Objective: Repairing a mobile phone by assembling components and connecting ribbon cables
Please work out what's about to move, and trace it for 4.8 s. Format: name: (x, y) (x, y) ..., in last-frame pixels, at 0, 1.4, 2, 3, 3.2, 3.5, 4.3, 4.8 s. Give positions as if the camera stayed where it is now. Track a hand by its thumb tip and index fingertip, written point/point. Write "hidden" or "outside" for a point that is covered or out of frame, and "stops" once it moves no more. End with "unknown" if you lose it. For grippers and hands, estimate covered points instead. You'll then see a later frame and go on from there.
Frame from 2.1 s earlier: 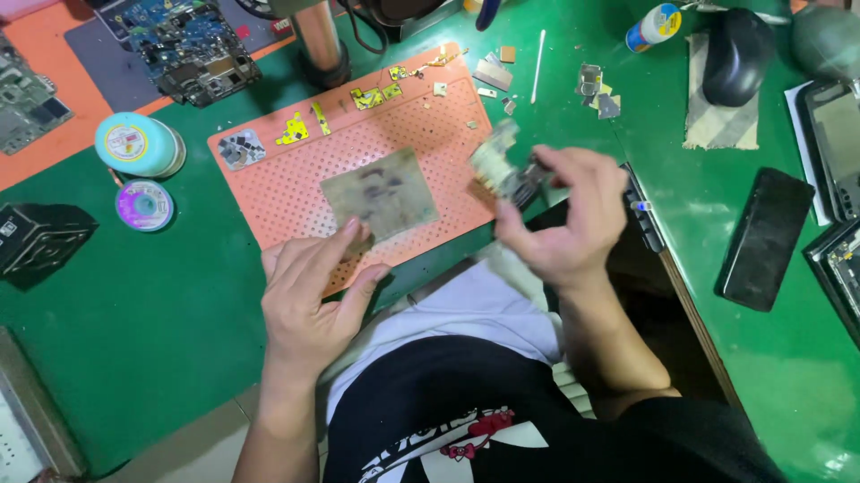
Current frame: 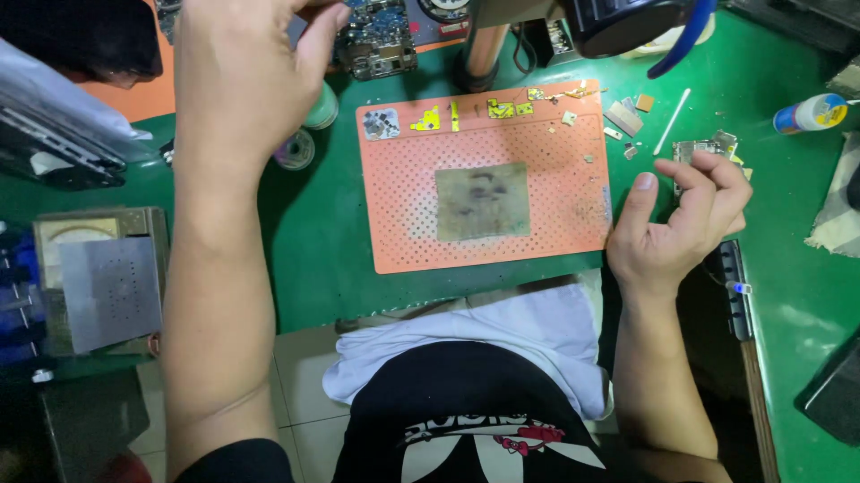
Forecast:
stack of blue circuit boards: (376, 36) (382, 69) (391, 68) (376, 53) stops
left hand: (330, 16)/(315, 10) (313, 79)/(348, 35) (358, 86)/(356, 42) (354, 81)/(338, 13) (354, 82)/(347, 62) (318, 95)/(342, 26) (340, 106)/(353, 71) (344, 105)/(352, 65)
right hand: (647, 179)/(665, 162) (630, 179)/(643, 180) stops

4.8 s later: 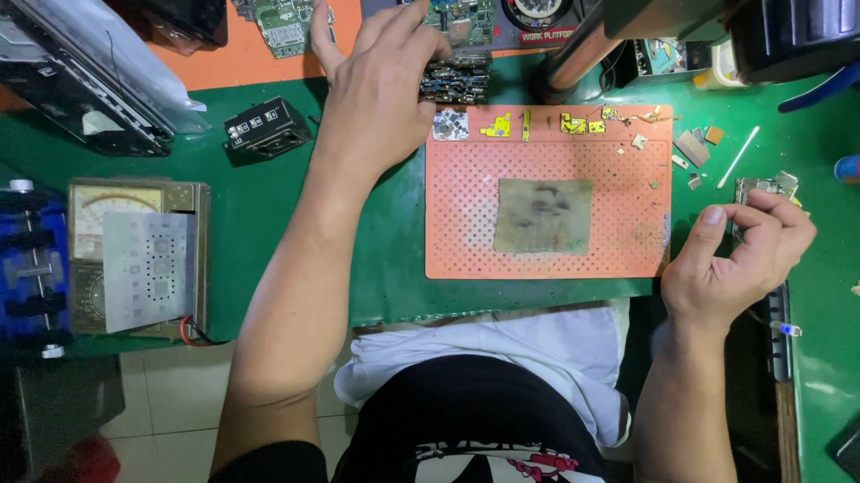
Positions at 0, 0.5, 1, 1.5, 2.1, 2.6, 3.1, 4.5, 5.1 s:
stack of blue circuit boards: (458, 56) (457, 55) (459, 57) (458, 44) (458, 35) (457, 30) (445, 45) stops
small black box with white labels: (266, 130) (266, 130) (266, 130) (266, 130) (266, 130) (266, 130) (270, 129) (222, 131) (222, 131)
left hand: (418, 102)/(440, 62) (412, 93)/(435, 62) (418, 98)/outside (433, 86)/outside (446, 65)/(440, 42) (441, 68)/(436, 17) (284, 150)/(251, 80) (406, 130)/(406, 105) (489, 120)/(440, 149)
right hand: (719, 213)/(724, 210) (722, 211)/(724, 212) (716, 209)/(722, 210) (717, 210)/(723, 211) (719, 212)/(720, 213) (718, 212)/(721, 215) (720, 214)/(723, 220) (717, 217)/(721, 221) (692, 228)/(698, 221)

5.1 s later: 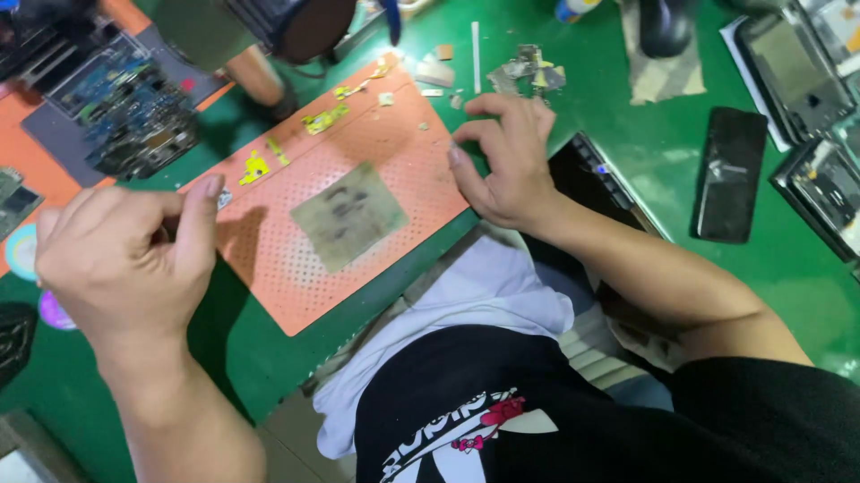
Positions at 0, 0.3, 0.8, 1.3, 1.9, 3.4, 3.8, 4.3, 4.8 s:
black Samsung smartphone: (730, 174) (730, 174) (730, 174) (720, 172) (730, 167) (714, 131) stops
black computer mouse: (665, 23) (665, 23) (665, 23) (665, 23) (665, 23) (682, 2) (661, 11) (666, 28) (664, 28)
left hand: (219, 173)/(192, 228) (218, 187)/(204, 235) (240, 181)/(226, 229) (266, 182)/(237, 229) (277, 181)/(251, 241) (277, 190)/(252, 237) (276, 196)/(255, 232) stops
right hand: (460, 145)/(465, 134) (516, 183)/(523, 166) (620, 176)/(643, 156) (699, 182)/(761, 178) (715, 180)/(783, 161) (642, 29)/outside (613, 31)/outside (619, 40)/outside (614, 43)/(645, 2)

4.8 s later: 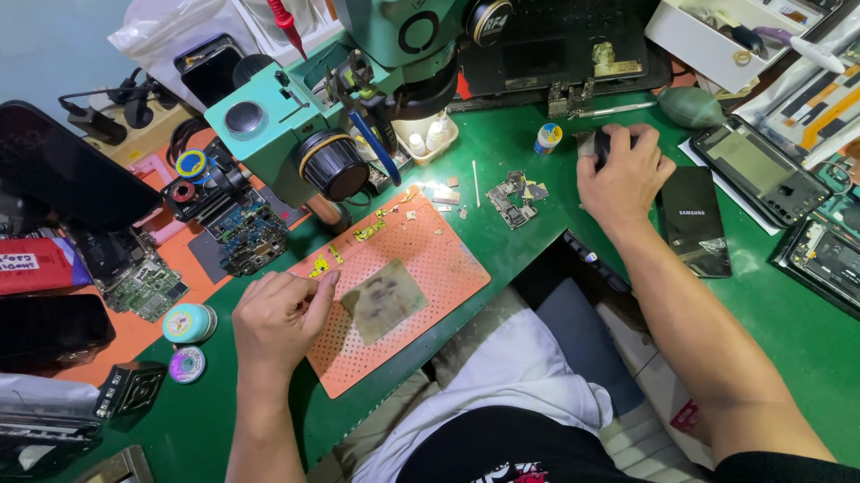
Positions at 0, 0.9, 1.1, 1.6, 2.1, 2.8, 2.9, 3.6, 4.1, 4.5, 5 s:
black computer mouse: (613, 152) (608, 149) (608, 150) (625, 146) (630, 149) (633, 149) (632, 150) (630, 150) stops

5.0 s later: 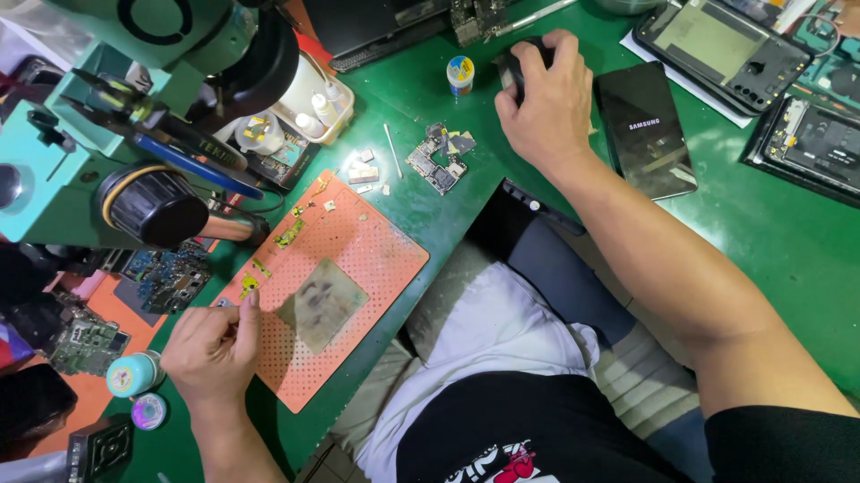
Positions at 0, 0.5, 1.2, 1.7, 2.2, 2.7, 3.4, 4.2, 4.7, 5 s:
black computer mouse: (529, 74) (526, 69) (528, 64) (531, 63) (530, 59) (531, 57) (530, 57) (522, 56) stops
left hand: (249, 293)/(243, 325) (241, 295)/(238, 333) (245, 296)/(236, 338) (245, 296)/(239, 335) (247, 297)/(238, 337) (247, 296)/(238, 337) (247, 298)/(239, 338) (245, 298)/(234, 338) stops
right hand: (512, 90)/(518, 52) (508, 80)/(514, 44) (509, 76)/(515, 39) (508, 73)/(515, 36) (506, 69)/(515, 34) (504, 67)/(514, 32) (503, 68)/(515, 31) (499, 71)/(507, 32) stops

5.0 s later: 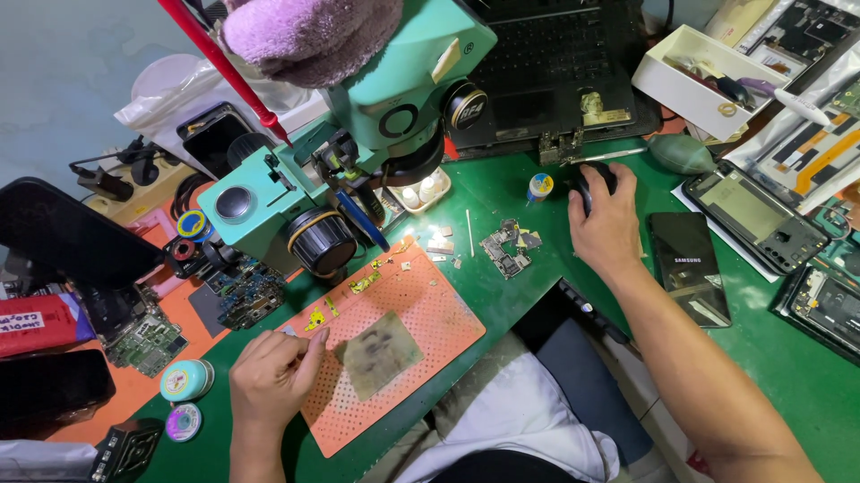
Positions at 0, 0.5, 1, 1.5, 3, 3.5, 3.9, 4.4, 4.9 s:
right hand: (575, 194)/(583, 168) (574, 195)/(584, 169) (576, 196)/(596, 163) (577, 196)/(602, 167) (578, 193)/(589, 166) stops

